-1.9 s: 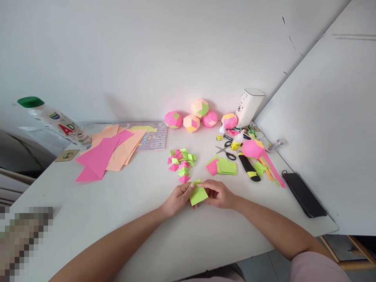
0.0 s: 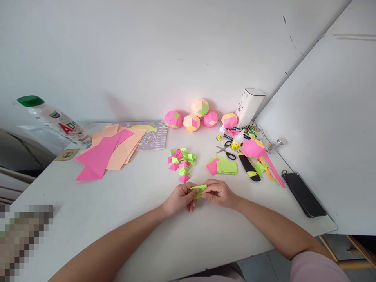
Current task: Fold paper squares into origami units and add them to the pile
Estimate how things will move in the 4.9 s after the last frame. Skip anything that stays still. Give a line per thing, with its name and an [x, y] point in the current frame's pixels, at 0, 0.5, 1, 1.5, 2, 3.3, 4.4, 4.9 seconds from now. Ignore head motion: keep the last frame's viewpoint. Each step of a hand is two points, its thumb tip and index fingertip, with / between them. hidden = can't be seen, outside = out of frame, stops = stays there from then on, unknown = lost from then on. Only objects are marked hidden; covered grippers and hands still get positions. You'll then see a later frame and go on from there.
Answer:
right hand: [204, 197]/[202, 197] [203, 194]/[204, 193] [203, 192]/[206, 194] [203, 192]/[206, 194] [203, 192]/[206, 194] [203, 187]/[205, 194] [204, 188]/[207, 197] [203, 192]/[206, 195]

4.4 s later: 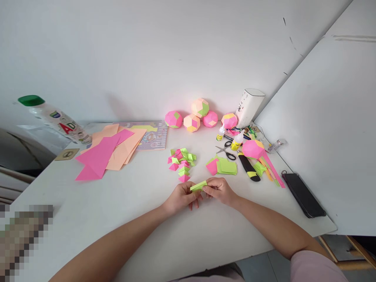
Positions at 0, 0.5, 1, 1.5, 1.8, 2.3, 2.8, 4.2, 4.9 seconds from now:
left hand: [203, 191]/[199, 194] [202, 194]/[199, 195] [199, 195]/[197, 195] [200, 196]/[198, 196] [199, 191]/[196, 194] [199, 187]/[189, 187] [198, 185]/[196, 183] [199, 198]/[205, 187] [200, 196]/[205, 184]
right hand: [204, 188]/[207, 197] [203, 192]/[206, 195] [208, 189]/[212, 191] [203, 192]/[206, 195] [207, 187]/[208, 189] [206, 189]/[210, 194] [207, 191]/[203, 185] [204, 193]/[203, 194] [205, 191]/[208, 194]

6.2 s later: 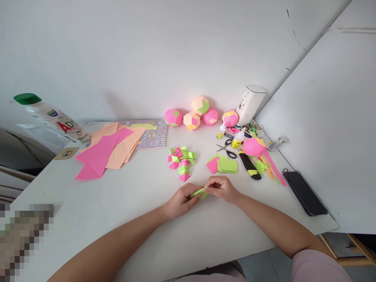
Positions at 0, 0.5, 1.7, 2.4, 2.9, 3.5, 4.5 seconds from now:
left hand: [201, 195]/[204, 198] [201, 195]/[205, 188] [199, 190]/[200, 187] [200, 189]/[200, 192] [197, 187]/[196, 191] [196, 186]/[195, 186] [201, 191]/[200, 194]

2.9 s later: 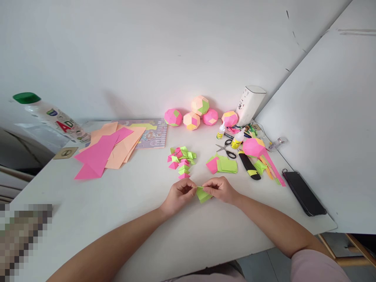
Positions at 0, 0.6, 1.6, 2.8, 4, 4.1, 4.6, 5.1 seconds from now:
left hand: [197, 187]/[195, 191] [196, 186]/[195, 186] [201, 190]/[199, 194] [197, 183]/[197, 180] [197, 184]/[195, 178] [198, 185]/[194, 178] [199, 191]/[201, 183] [199, 194]/[204, 182]
right hand: [204, 190]/[202, 190] [204, 189]/[202, 190] [204, 190]/[204, 192] [207, 185]/[206, 186] [203, 193]/[208, 194] [203, 192]/[209, 194] [203, 192]/[204, 196] [204, 191]/[207, 196]

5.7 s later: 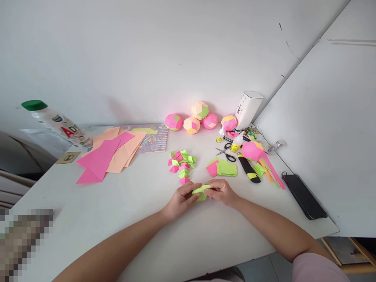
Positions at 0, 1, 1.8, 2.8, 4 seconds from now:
left hand: [199, 194]/[204, 186] [202, 196]/[208, 193] stops
right hand: [205, 191]/[206, 196] [205, 193]/[206, 186] [206, 191]/[206, 190] stops

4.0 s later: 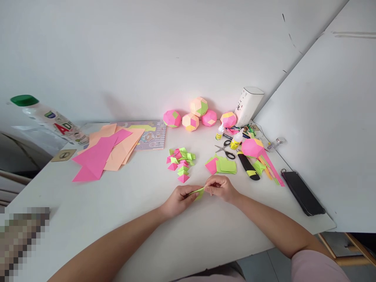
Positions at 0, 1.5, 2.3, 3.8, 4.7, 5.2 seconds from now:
left hand: [199, 193]/[206, 191] [199, 190]/[198, 194] [197, 187]/[200, 192] [199, 189]/[198, 191] [202, 188]/[201, 191] [202, 191]/[201, 194]

